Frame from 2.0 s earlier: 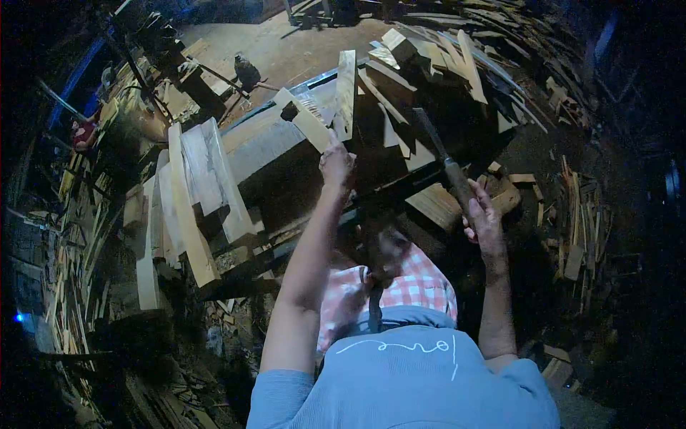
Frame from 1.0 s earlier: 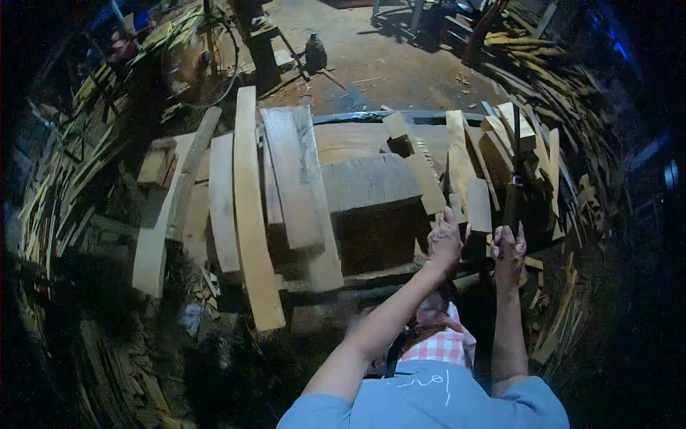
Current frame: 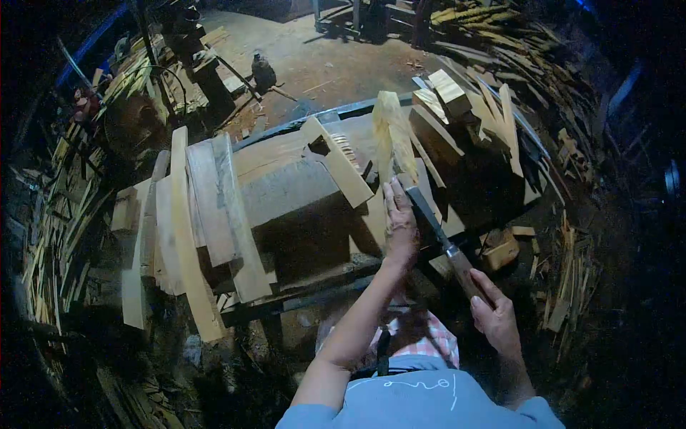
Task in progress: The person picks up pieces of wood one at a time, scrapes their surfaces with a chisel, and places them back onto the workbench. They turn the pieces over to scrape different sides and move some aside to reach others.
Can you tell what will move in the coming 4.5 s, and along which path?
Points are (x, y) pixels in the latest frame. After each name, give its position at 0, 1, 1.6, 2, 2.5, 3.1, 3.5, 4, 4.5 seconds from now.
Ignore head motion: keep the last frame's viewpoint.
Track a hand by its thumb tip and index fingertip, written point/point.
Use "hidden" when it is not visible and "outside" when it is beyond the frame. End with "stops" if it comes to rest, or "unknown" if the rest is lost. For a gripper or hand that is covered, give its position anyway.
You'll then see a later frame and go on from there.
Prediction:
wood-handled chisel: (447, 245) (423, 131) (448, 220) (424, 153) (423, 118) (434, 185) (456, 238) (440, 233) (419, 180)
wide yellowish wood block: (394, 145) (394, 148) (392, 142) (393, 144) (400, 150) (386, 161) stops
left hand: (405, 216)/(391, 179) (406, 215)/(395, 178) (405, 220)/(390, 181) (410, 220)/(393, 181) (404, 210)/(402, 177) (373, 219)/(365, 223) (391, 209)/(396, 213) (385, 208)/(392, 224) (390, 207)/(389, 219)
right hand: (475, 302)/(475, 276) (438, 155)/(434, 136) (480, 270)/(476, 245) (453, 187)/(447, 168) (436, 137)/(435, 121) (457, 225)/(457, 200) (480, 283)/(480, 256) (466, 272)/(466, 247) (442, 213)/(442, 193)

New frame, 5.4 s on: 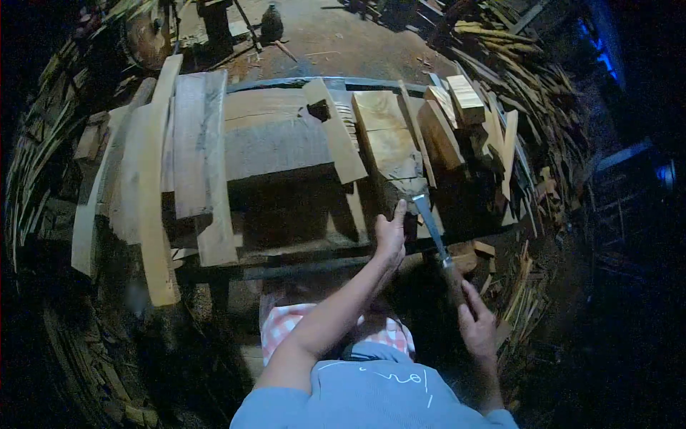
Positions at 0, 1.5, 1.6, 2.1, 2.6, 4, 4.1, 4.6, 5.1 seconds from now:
wood-handled chisel: (445, 258) (435, 206) (441, 232) (414, 161) (406, 147) (427, 212) (432, 228) (399, 148) (408, 178)
left hand: (405, 200)/(397, 215) (401, 197)/(385, 211) (402, 196)/(389, 218) (404, 198)/(383, 209) (399, 196)/(385, 218) (394, 199)/(377, 209) stops
right hand: (462, 307)/(466, 284) (458, 245)/(458, 224) (465, 273)/(467, 249) (435, 195)/(434, 179) (430, 174)/(427, 157) (455, 253)/(454, 231) (457, 269)/(457, 247) (425, 176)/(423, 157) (435, 214)/(431, 197)

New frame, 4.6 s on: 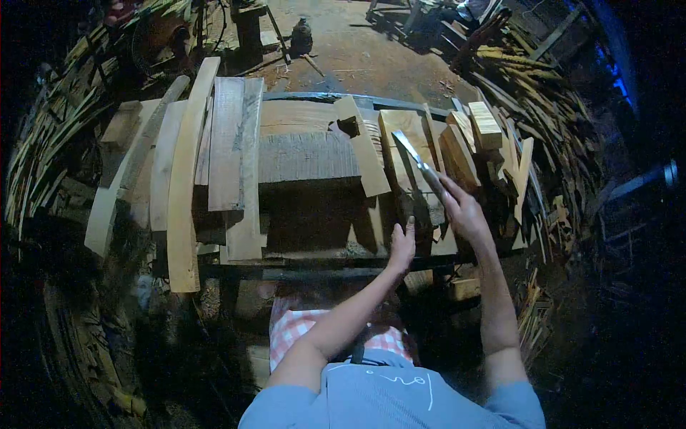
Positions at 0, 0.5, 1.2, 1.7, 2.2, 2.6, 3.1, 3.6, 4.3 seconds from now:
wood-handled chisel: (422, 167) (429, 195) (424, 190) (415, 142) (460, 214) (495, 234) (486, 211) (472, 138) (471, 255)
wide yellowish wood block: (407, 163) (410, 164) (410, 163) (404, 157) (415, 153) (442, 159) stops
left hand: (411, 218)/(401, 225) (410, 219)/(398, 222) (409, 228)/(396, 222) (402, 220)/(403, 223) (425, 204)/(410, 210) (445, 221)/(431, 214) (448, 221)/(433, 216) (445, 223)/(432, 215) (439, 229)/(432, 214)
right hand: (445, 194)/(444, 177) (451, 230)/(448, 214) (447, 223)/(445, 205) (425, 158)/(426, 145) (483, 258)/(481, 239) (514, 282)/(512, 262) (508, 248)/(503, 230) (478, 146)/(479, 140) (488, 302)/(487, 282)

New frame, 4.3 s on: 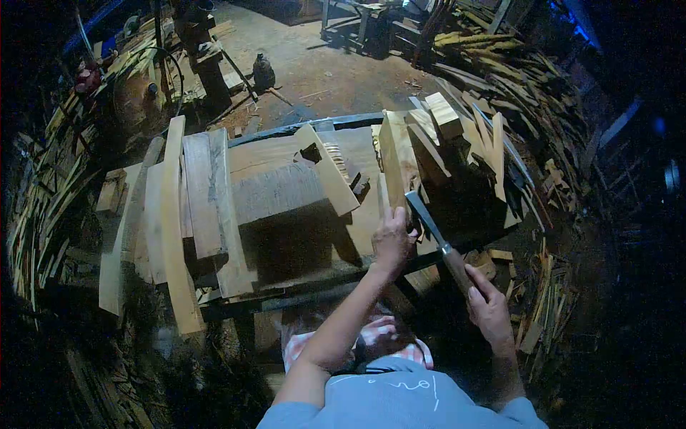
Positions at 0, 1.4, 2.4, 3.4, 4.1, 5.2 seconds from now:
wood-handled chisel: (445, 248) (421, 136) (452, 209) (419, 232) (382, 257) (409, 286)
wide yellowish wood block: (398, 161) (404, 164) (420, 166) stops
short pinkish-grey plank: (203, 194) (203, 194) (203, 194) (294, 190) (337, 203) (344, 201)
left hand: (413, 230)/(402, 218) (420, 221)/(400, 195) (413, 249)/(394, 216) (300, 239)/(303, 232) (339, 248)/(332, 234) (344, 226)/(375, 225)
right hand: (473, 290)/(469, 270) (431, 154)/(432, 145) (476, 248)/(475, 226) (442, 273)/(442, 252) (415, 295)/(409, 273) (452, 327)/(443, 304)

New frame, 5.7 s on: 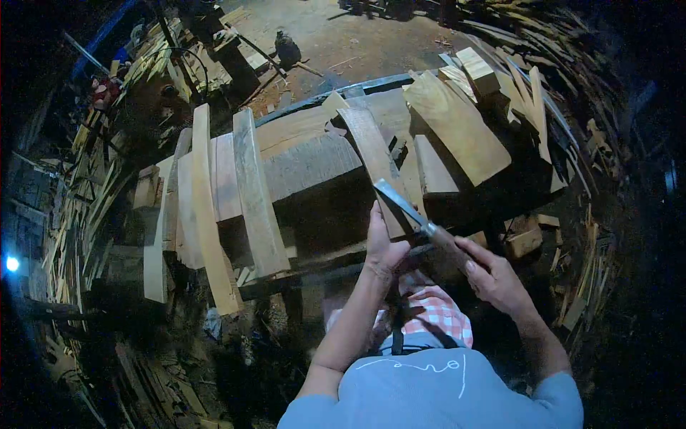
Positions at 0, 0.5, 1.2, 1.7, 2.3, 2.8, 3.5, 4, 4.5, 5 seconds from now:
wood-handled chisel: (428, 227) (386, 127) (464, 240) (421, 191) (390, 117) (448, 244) (409, 203) (373, 125) (453, 241) (432, 212)
short pinkish-grey plank: (377, 168) (383, 174) (382, 165) (374, 161) (377, 164) (360, 166) (356, 171) (360, 173) (355, 163) (355, 165)
left hand: (379, 199)/(403, 193) (384, 201)/(405, 197) (385, 193)/(399, 190) (390, 195)/(400, 198) (382, 193)/(397, 188) (372, 203)/(381, 187) (344, 193)/(377, 195) (354, 197)/(385, 203) (357, 190)/(383, 183) (357, 194)/(386, 192)
right hand: (469, 265)/(459, 243) (400, 133)/(398, 136) (504, 283)/(497, 259) (459, 226)/(452, 199) (411, 126)/(407, 123) (493, 283)/(484, 252) (456, 233)/(443, 212) (398, 132)/(388, 126) (500, 286)/(490, 257) (474, 243)/(465, 219)

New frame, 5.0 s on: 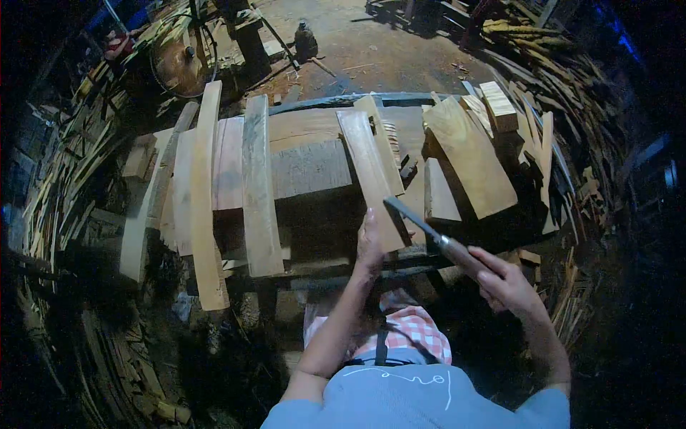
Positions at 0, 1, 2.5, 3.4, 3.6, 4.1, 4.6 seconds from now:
wood-handled chisel: (442, 240) (408, 144) (437, 146) (481, 210) (460, 232) (417, 316) (382, 255)
short pinkish-grey plank: (370, 178) (371, 184) (381, 188) (413, 160) stops
long plank with grey edge: (259, 187) (259, 187) (259, 187) (259, 187) (263, 188) (334, 171) (330, 172)
left hand: (368, 208)/(395, 211) (364, 208)/(380, 206) (367, 225)/(372, 217) (263, 238)/(270, 238) (262, 238)/(274, 236) (327, 216)/(354, 212) (325, 225)/(356, 222)
right hand: (478, 276)/(470, 252) (437, 167)/(429, 152) (452, 191)/(451, 169) (470, 236)/(467, 222) (448, 259)/(448, 245) (428, 348)/(425, 307) (391, 287)/(385, 250)

